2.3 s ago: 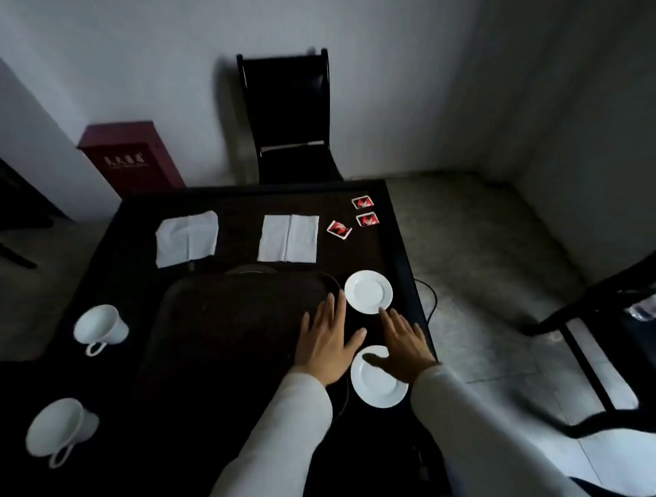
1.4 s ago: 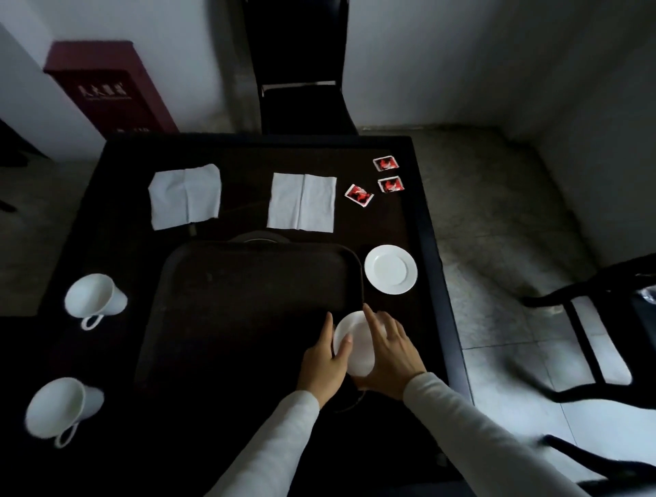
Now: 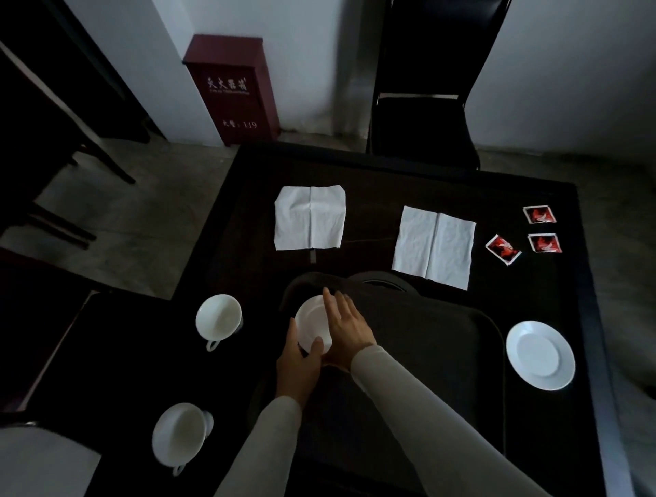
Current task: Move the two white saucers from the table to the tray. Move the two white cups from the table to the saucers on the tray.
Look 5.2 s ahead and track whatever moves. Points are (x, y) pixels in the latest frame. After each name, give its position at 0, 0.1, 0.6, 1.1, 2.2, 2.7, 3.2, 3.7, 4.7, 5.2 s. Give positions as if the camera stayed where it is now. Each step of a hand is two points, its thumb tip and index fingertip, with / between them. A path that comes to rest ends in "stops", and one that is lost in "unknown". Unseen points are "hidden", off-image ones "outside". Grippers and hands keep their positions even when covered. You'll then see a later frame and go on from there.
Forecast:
white saucer: (540, 355) (540, 355) (540, 355) (534, 353) (438, 353) (439, 353) (445, 355) stops
white cup: (181, 434) (181, 434) (181, 434) (181, 434) (181, 434) (181, 434) (181, 434) (181, 434) (183, 431) (197, 419)
left hand: (323, 336)/(298, 315) (324, 336)/(294, 315) (508, 352)/(490, 328) (549, 373)/(513, 346) (435, 378)/(412, 358) (437, 377)/(412, 358) (409, 429)/(386, 397) (324, 496)/(307, 455) (154, 426)/(170, 418) (173, 414)/(186, 411)
right hand: (313, 357)/(327, 286) (315, 357)/(333, 286) (499, 355)/(534, 303) (528, 387)/(569, 321) (424, 384)/(463, 320) (425, 384)/(461, 320) (434, 428)/(472, 359) (368, 496)/(397, 412) (164, 466)/(206, 392) (161, 452)/(215, 399)

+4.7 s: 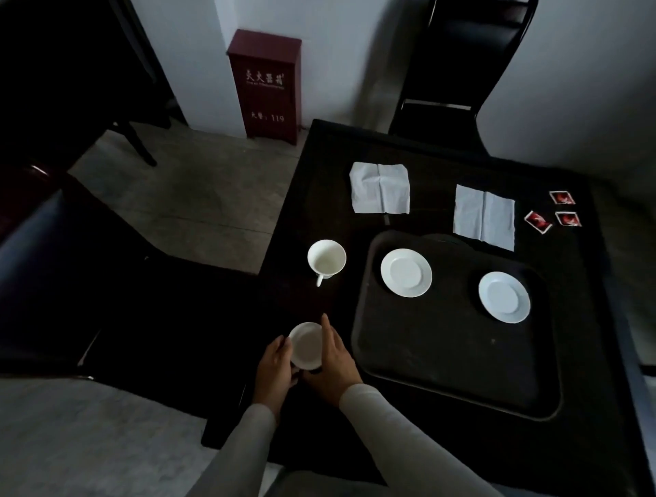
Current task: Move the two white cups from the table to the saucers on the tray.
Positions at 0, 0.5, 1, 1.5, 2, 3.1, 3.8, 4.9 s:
white cup: (308, 346) (327, 332) (409, 281) (419, 267) stops
white cup: (327, 258) (327, 258) (327, 258) (327, 258) (327, 258) (327, 258) (352, 259) (531, 287)
left hand: (288, 338)/(294, 337) (309, 327)/(314, 327) (393, 274)/(396, 273) (404, 258)/(401, 259) (402, 255)/(401, 256) (306, 241)/(314, 248) (334, 246)/(340, 248) (535, 277)/(527, 277)
right hand: (300, 371)/(325, 315) (310, 351)/(339, 318) (395, 294)/(422, 269) (408, 279)/(430, 255) (406, 281)/(431, 250) (314, 284)/(350, 235) (343, 285)/(370, 240) (529, 311)/(552, 269)

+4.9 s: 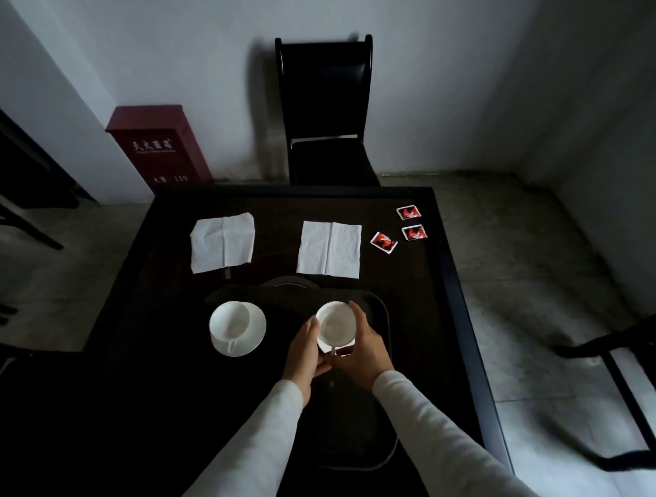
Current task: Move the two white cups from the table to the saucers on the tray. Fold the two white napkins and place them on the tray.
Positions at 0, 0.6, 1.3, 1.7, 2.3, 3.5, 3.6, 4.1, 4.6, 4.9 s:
white paper napkin: (329, 249) (329, 249) (329, 249) (329, 249) (329, 249) (323, 242) (318, 240) (313, 246) (308, 245) (306, 235)
left hand: (316, 318)/(323, 316) (327, 317)/(333, 316) (326, 319)/(333, 318) (327, 320)/(331, 317) (337, 272)/(334, 274) (316, 240)/(319, 243) (307, 237)/(311, 241) (302, 238)/(295, 235) (289, 236)/(284, 228) (281, 219)/(273, 208)
right hand: (326, 352)/(351, 300) (340, 349)/(354, 303) (341, 350)/(356, 302) (340, 349)/(357, 301) (365, 299)/(388, 276) (329, 237)/(332, 240) (313, 233)/(316, 242) (321, 243)/(323, 247) (301, 233)/(309, 230) (298, 232)/(300, 225)

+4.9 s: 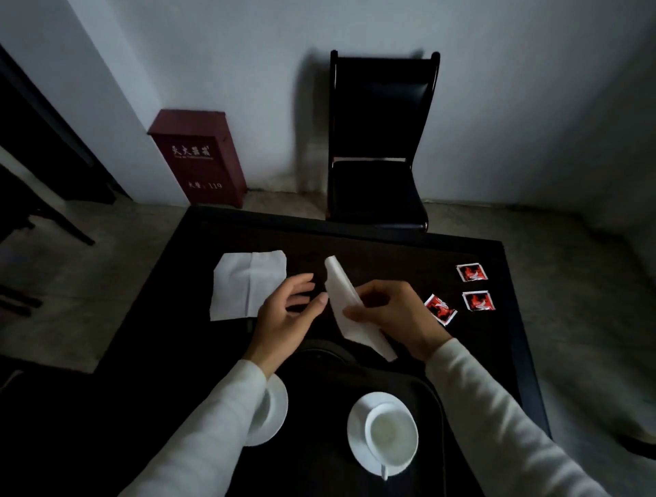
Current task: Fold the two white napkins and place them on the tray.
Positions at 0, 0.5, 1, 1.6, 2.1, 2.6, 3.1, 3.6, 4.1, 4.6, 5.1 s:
white paper napkin: (353, 313) outside outside outside outside outside outside outside outside outside outside
left hand: (325, 295)/(315, 275) (335, 440)/(339, 409) outside outside outside outside/(185, 493) outside/(196, 496) outside outside outside/(198, 482) (169, 491)/(185, 475)
right hand: (345, 314)/(348, 304) (378, 487)/(368, 450) outside outside outside outside outside outside outside outside outside

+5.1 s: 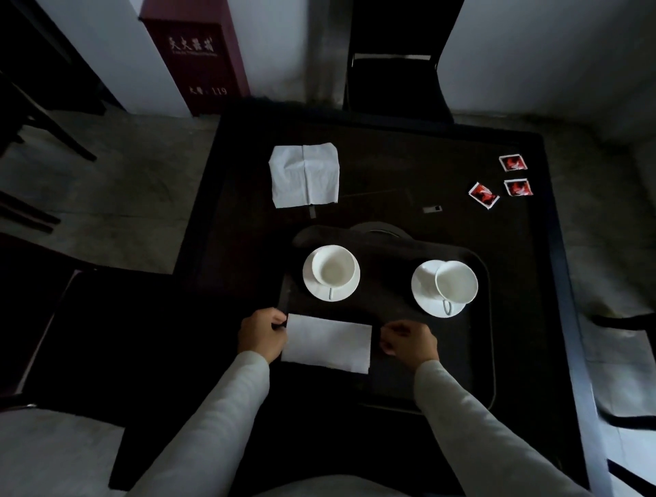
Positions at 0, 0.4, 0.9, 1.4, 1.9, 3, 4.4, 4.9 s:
white paper napkin: (304, 175) (304, 175) (305, 172) (305, 161) (361, 119) (360, 260) (284, 404) (292, 424)
left hand: (278, 330)/(286, 320) (279, 233)/(282, 225) (307, 183)/(305, 184) (302, 164)/(304, 165) (311, 90)/(310, 83) (316, 216)/(293, 111) unknown
right hand: (383, 334)/(383, 333) (365, 227)/(366, 229) (329, 174)/(345, 173) (313, 151)/(320, 159) (357, 97)/(346, 113) (433, 239)/(433, 155) (554, 329)/(425, 277) (517, 421)/(476, 333)

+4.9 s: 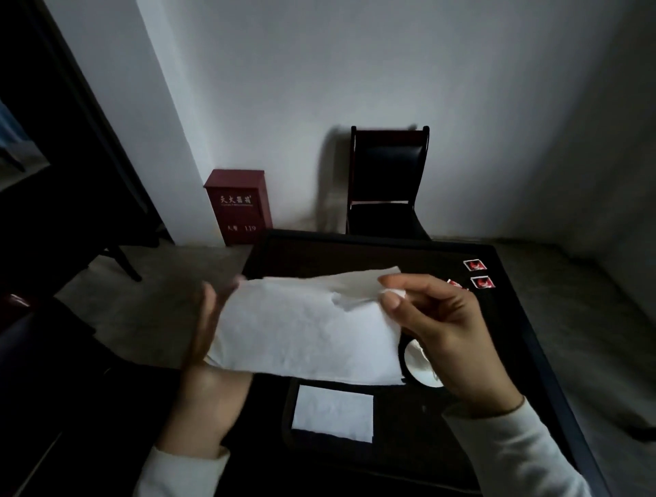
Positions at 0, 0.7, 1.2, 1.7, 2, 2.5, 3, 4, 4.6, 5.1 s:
white paper napkin: (311, 328) (372, 354) (364, 352) (349, 357) (341, 369) (334, 402) (336, 410) stops
left hand: (238, 292)/(253, 274) (319, 329)/(313, 293) (304, 331)/(308, 320) (289, 337)/(297, 334) (289, 340)/(294, 338) (301, 386)/(295, 362) (307, 404)/(309, 391) (296, 413)/(303, 390) stops
right hand: (389, 296)/(381, 280) (433, 334)/(430, 309) (429, 330)/(424, 327) (416, 337)/(409, 338) (404, 339)/(397, 343) (375, 386)/(376, 374) (370, 408)/(372, 399) (368, 413)/(371, 402) stops

